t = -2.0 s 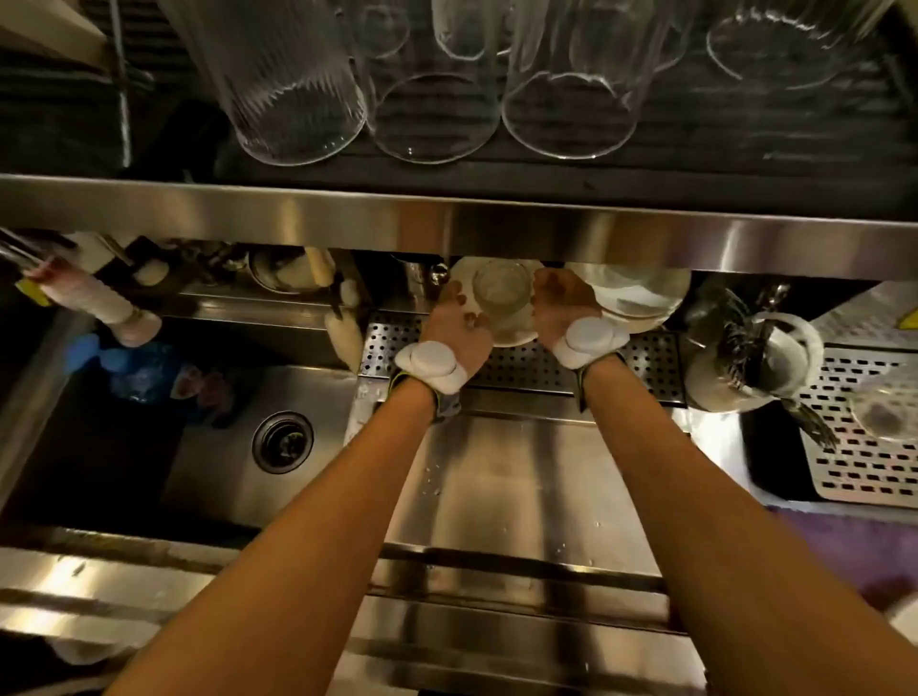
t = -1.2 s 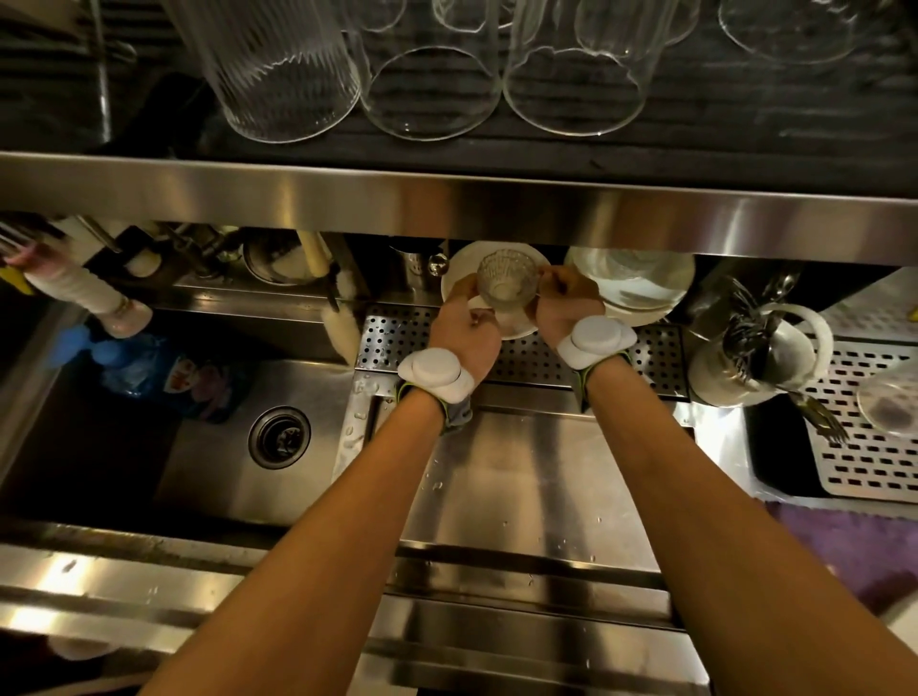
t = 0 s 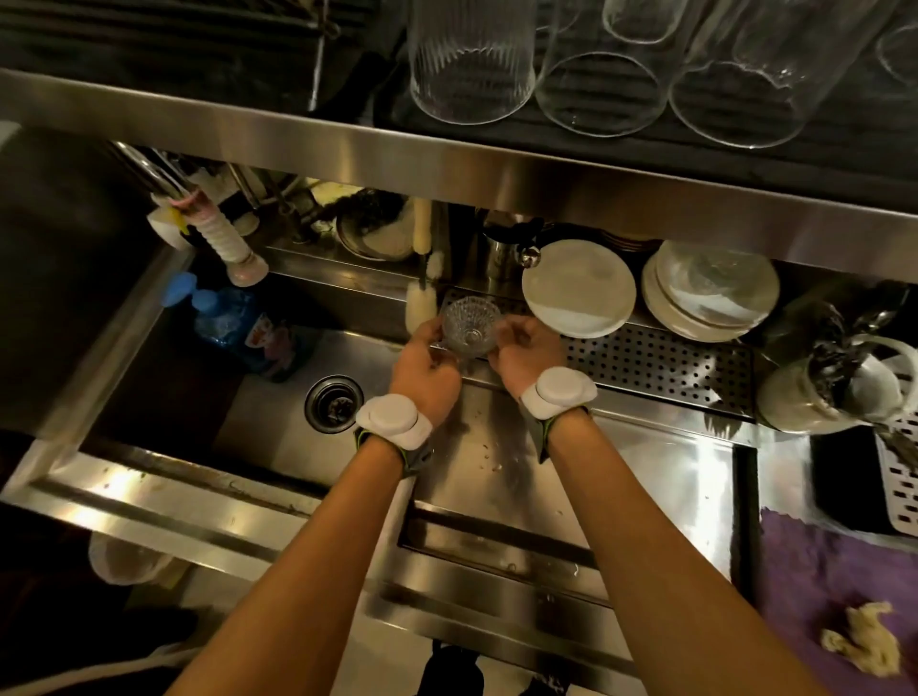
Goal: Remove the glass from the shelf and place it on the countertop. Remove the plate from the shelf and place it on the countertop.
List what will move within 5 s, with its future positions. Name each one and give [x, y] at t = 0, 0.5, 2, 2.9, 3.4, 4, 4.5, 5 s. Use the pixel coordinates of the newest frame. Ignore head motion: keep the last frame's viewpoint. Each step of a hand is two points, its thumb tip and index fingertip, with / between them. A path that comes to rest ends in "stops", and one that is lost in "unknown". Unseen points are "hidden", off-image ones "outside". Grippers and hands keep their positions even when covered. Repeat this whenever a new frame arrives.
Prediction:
white saucer: [578, 288] [578, 288] [578, 288] [583, 293] [586, 300] [568, 373] [511, 446] [487, 464]
left hand: [451, 353]/[450, 315] [441, 352]/[444, 314] [535, 320]/[526, 303] [540, 303]/[528, 305] [543, 322]/[531, 326] [525, 407]/[520, 401] [473, 486]/[454, 475] [452, 505]/[435, 494]
right hand: [498, 325]/[493, 324] [482, 324]/[479, 320] [616, 322]/[610, 324] [611, 310]/[616, 331] [623, 323]/[614, 337] [612, 398]/[615, 415] [561, 472]/[567, 473] [533, 492]/[544, 494]

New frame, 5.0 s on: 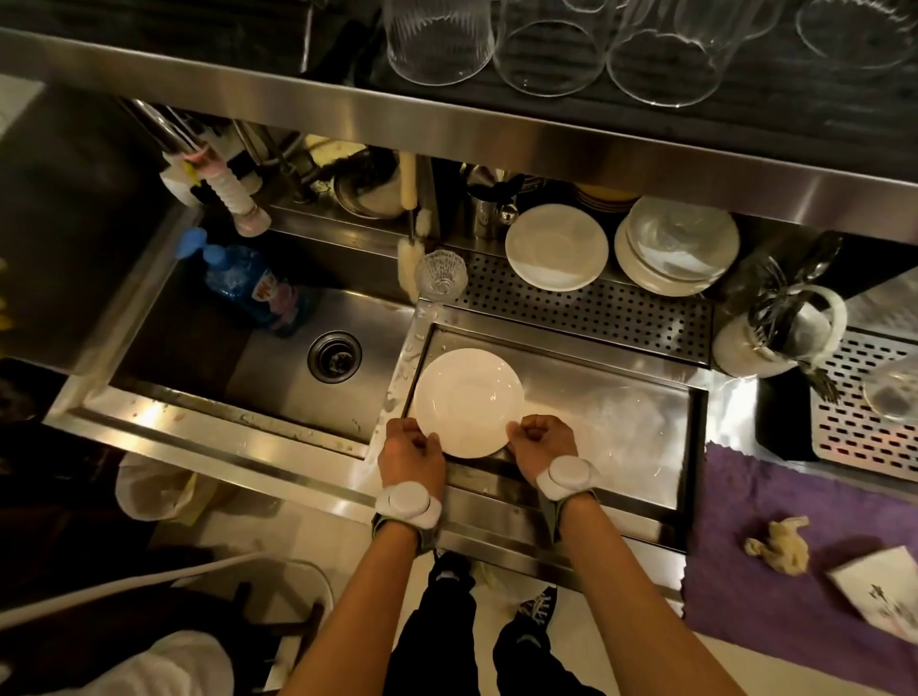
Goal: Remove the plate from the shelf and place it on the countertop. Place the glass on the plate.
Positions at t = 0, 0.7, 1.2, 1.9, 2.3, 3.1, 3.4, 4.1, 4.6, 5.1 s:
white saucer: [556, 247] [556, 247] [556, 247] [558, 249] [555, 251] [536, 281] [524, 294] stops
left hand: [434, 433]/[419, 424] [439, 395]/[429, 387] [510, 322]/[505, 312] [526, 266]/[502, 268] [524, 271]/[511, 267] [503, 313]/[496, 301] [496, 324]/[486, 310] [484, 329]/[472, 314] [462, 314]/[458, 311] [421, 281]/[408, 280]
right hand: [506, 424]/[517, 427] [537, 395]/[539, 407] [581, 316]/[580, 329] [586, 270]/[577, 290] [578, 278]/[578, 295] [563, 314]/[570, 320] [548, 327]/[558, 333] [536, 334]/[540, 345] [550, 297]/[556, 313] [473, 261]/[475, 271]

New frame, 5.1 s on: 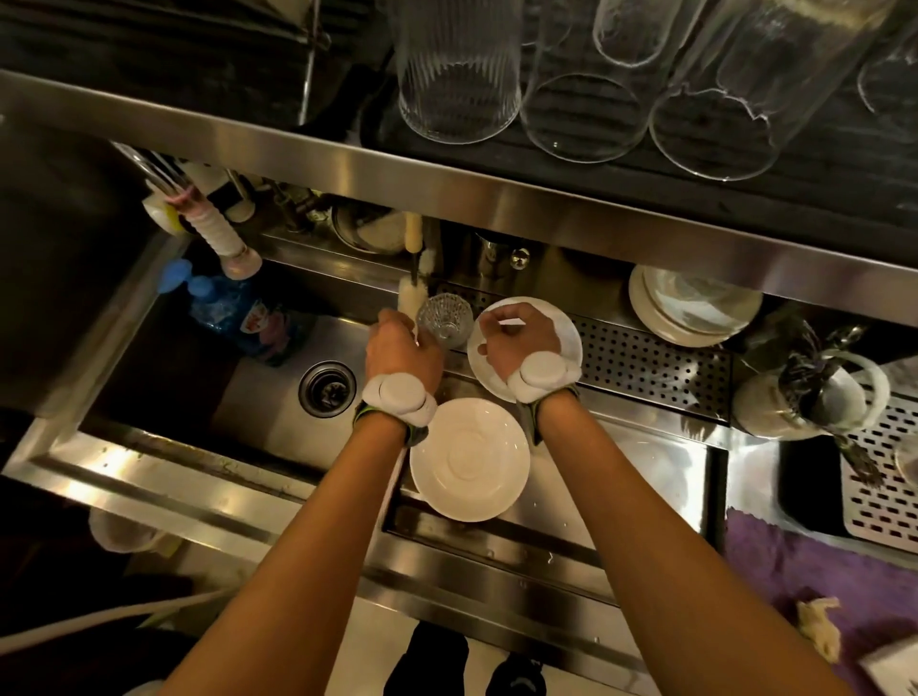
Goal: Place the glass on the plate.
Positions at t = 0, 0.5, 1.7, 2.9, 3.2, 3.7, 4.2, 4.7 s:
small ribbed glass cup: [446, 320] [447, 318] [470, 412] [473, 457] stops
left hand: [425, 330]/[411, 328] [421, 322]/[418, 316] [440, 419]/[440, 410] [445, 472]/[441, 452] [429, 456]/[425, 442] [429, 376]/[424, 367] [427, 330]/[412, 313] [425, 334]/[421, 321]
right hand: [482, 311]/[484, 320] [471, 317]/[468, 318] [491, 435]/[491, 428] [499, 469]/[496, 462] [518, 450]/[511, 445] [497, 373]/[489, 361] [473, 325]/[476, 315] [473, 326]/[465, 325]

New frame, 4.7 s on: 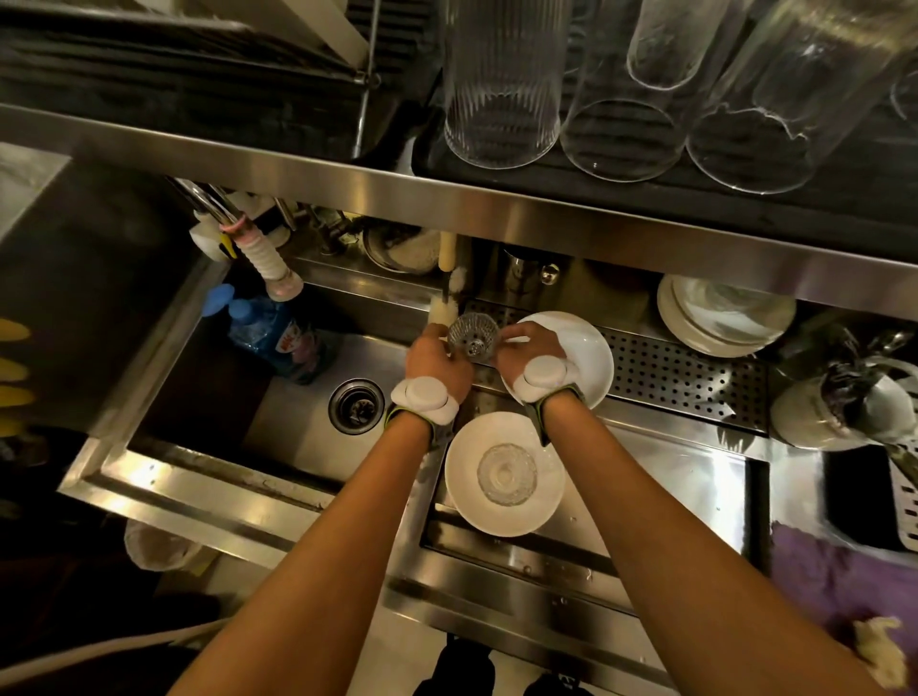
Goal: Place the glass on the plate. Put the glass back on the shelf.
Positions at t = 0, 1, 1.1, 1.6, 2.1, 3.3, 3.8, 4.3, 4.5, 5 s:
small ribbed glass cup: [475, 337] [558, 347] [561, 350] [562, 359] [563, 360] [519, 350] stops
white saucer: [565, 356] [565, 356] [565, 356] [565, 356] [565, 356] [522, 357] stops
left hand: [458, 349]/[454, 336] [533, 366]/[535, 337] [536, 369]/[536, 339] [534, 374]/[536, 347] [506, 376]/[501, 352] [478, 360]/[468, 341] [584, 340]/[580, 324] [694, 301]/[688, 289] [705, 284]/[693, 271] [706, 280]/[698, 287]
right hand: [505, 340]/[496, 339] [573, 366]/[579, 352] [576, 368]/[582, 355] [578, 375]/[584, 367] [620, 370]/[613, 371] [563, 382]/[566, 383] [676, 363]/[670, 372] [761, 319]/[764, 317] [764, 310]/[778, 304] [785, 289]/[772, 290]

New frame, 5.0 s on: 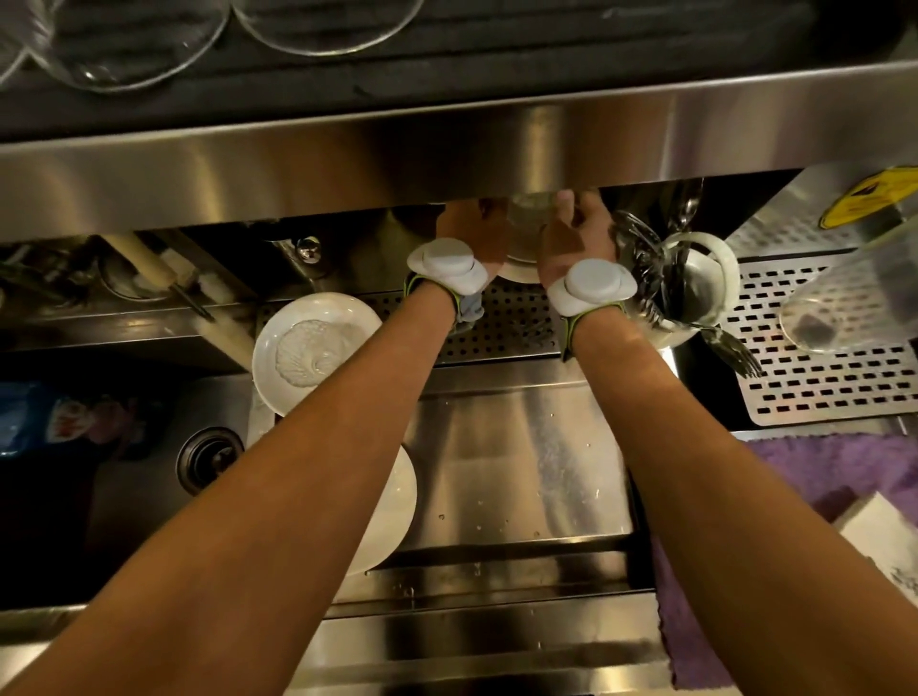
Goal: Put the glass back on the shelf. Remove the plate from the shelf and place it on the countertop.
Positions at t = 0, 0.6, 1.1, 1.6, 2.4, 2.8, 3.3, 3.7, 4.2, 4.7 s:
stacked ribbed glass cups: [531, 222] [506, 225] [513, 305] [580, 292] outside outside outside outside stops
left hand: [496, 201]/[498, 212] [473, 244]/[476, 214] [463, 333]/[471, 292] [533, 375]/[557, 284] outside outside outside outside [501, 302]/[508, 313] [490, 271]/[488, 276]
right hand: [568, 186]/[566, 191] [547, 246]/[548, 218] [574, 328]/[559, 304] [760, 361]/[697, 321] outside outside outside outside [611, 301]/[613, 333] [554, 298]/[563, 326]

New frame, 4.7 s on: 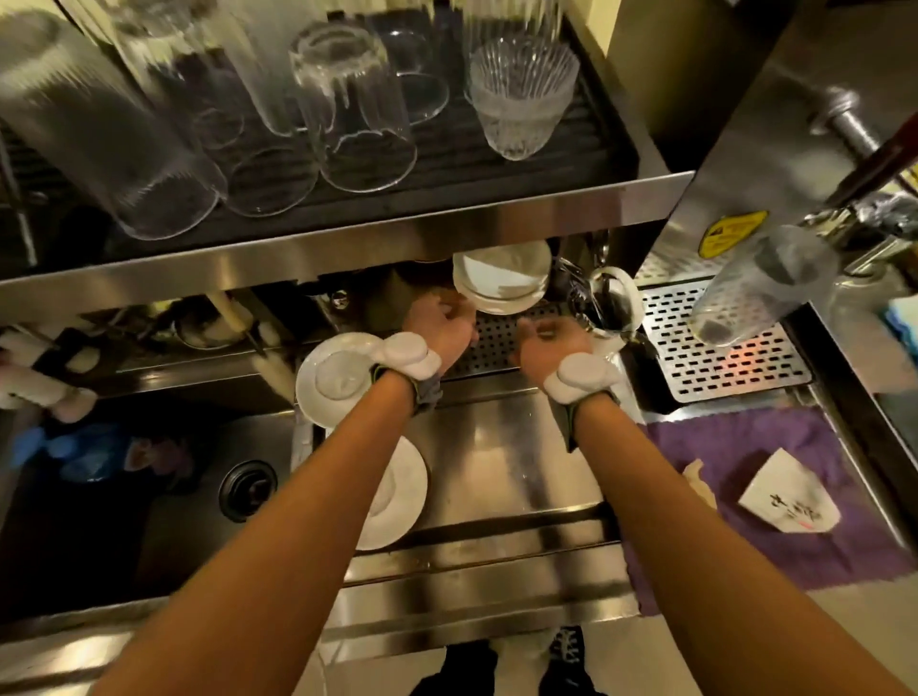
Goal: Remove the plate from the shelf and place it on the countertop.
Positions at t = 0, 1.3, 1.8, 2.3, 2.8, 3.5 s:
white saucer: [502, 270] [502, 269] [484, 274] [493, 359] [517, 434] [517, 457]
left hand: [468, 302]/[467, 305] [459, 255]/[454, 274] [434, 267]/[432, 269] [451, 374]/[439, 374] [488, 454]/[464, 455] [492, 483]/[467, 482]
right hand: [514, 317]/[522, 335] [522, 280]/[542, 295] [516, 292]/[513, 309] [534, 374]/[539, 389] [554, 450]/[565, 454] [557, 474]/[568, 478]

